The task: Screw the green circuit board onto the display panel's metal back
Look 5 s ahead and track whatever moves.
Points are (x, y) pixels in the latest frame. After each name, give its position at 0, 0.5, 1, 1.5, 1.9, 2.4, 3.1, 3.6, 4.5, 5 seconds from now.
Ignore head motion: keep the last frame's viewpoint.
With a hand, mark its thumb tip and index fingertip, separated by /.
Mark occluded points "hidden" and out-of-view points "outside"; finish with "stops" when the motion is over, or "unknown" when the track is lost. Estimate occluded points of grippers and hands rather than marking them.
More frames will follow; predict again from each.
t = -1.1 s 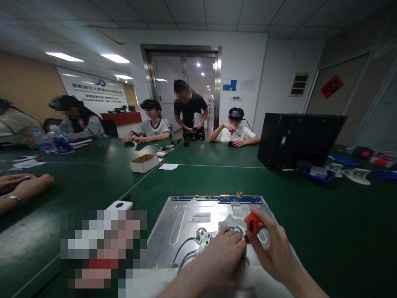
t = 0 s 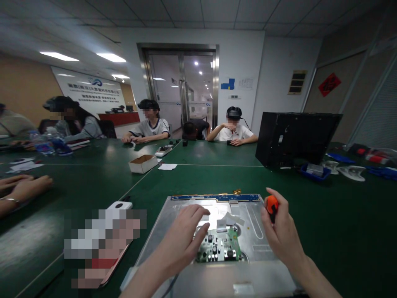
orange and black screwdriver: (272, 208) (237, 226) (241, 226) (274, 225) (299, 221) (317, 203) (312, 211) (311, 213) (332, 229) (333, 228)
metal-backed display panel: (214, 243) (216, 242) (224, 242) (256, 235) (277, 233) (304, 228) (317, 225) (318, 225) (324, 224) (326, 223)
right hand: (261, 208)/(260, 194) (238, 228)/(238, 230) (242, 227)/(240, 229) (273, 225)/(270, 229) (303, 224)/(293, 221) (315, 204)/(311, 204) (302, 212)/(301, 212) (308, 216)/(304, 217) (321, 232)/(318, 226) unknown

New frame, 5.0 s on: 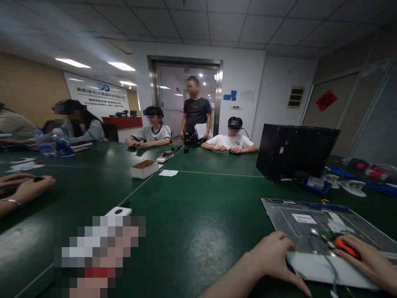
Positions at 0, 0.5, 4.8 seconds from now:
orange and black screwdriver: (337, 245) (338, 244) (279, 264)
metal-backed display panel: (330, 238) (330, 238) (215, 255)
left hand: outside/(299, 253) (317, 297)/(280, 239) unknown

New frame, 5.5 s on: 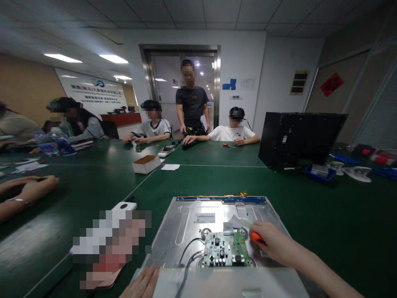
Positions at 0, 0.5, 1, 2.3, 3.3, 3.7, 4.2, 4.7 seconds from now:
orange and black screwdriver: (257, 238) (251, 230) (251, 232) (251, 210) (210, 215) (224, 266) (226, 257) (246, 225)
green circuit board: (226, 249) (226, 249) (226, 249) (226, 249) (226, 249) (224, 251) (229, 238) (222, 226)
right hand: (259, 244)/(252, 246) (252, 235)/(246, 238) (251, 236)/(246, 239) (249, 213)/(248, 217) (204, 223)/(203, 216) (225, 270)/(213, 251) (226, 245)/(216, 238) (235, 219)/(234, 216)

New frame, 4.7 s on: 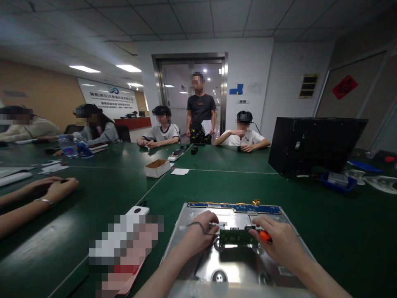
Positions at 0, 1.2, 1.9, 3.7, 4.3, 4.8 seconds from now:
orange and black screwdriver: (265, 237) (258, 245) (255, 256) (251, 212) (254, 213) (254, 214)
green circuit board: (238, 236) (237, 256) (237, 254) (242, 250) stops
left hand: (215, 228)/(217, 227) (215, 222)/(218, 224) (210, 217)/(216, 217) (218, 222)/(220, 222) (224, 230)/(226, 231) (224, 232)/(226, 232)
right hand: (253, 230)/(251, 227) (251, 271)/(241, 234) (256, 265)/(237, 237) (253, 193)/(245, 211) (256, 195)/(246, 212) (256, 195)/(246, 212)

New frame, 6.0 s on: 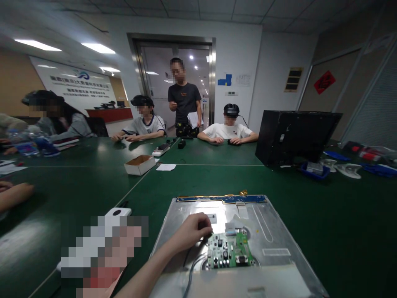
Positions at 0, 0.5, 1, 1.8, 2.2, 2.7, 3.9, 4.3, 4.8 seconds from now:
orange and black screwdriver: hidden hidden (242, 217) (230, 201) (230, 200) (229, 199) (229, 199) (220, 208) (219, 209)

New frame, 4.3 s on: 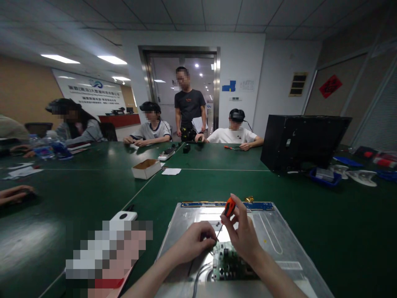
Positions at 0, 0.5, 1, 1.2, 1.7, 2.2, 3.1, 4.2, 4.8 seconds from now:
orange and black screwdriver: (226, 214) (225, 215) (223, 216) (224, 214) (224, 215) (220, 220) (220, 216) stops
right hand: (223, 217)/(228, 197) (220, 220)/(224, 197) (221, 222)/(225, 197) (223, 220)/(227, 195) (222, 221)/(227, 196) (218, 225)/(221, 202) (220, 224)/(222, 199) (220, 223)/(220, 200) (219, 222)/(221, 197)

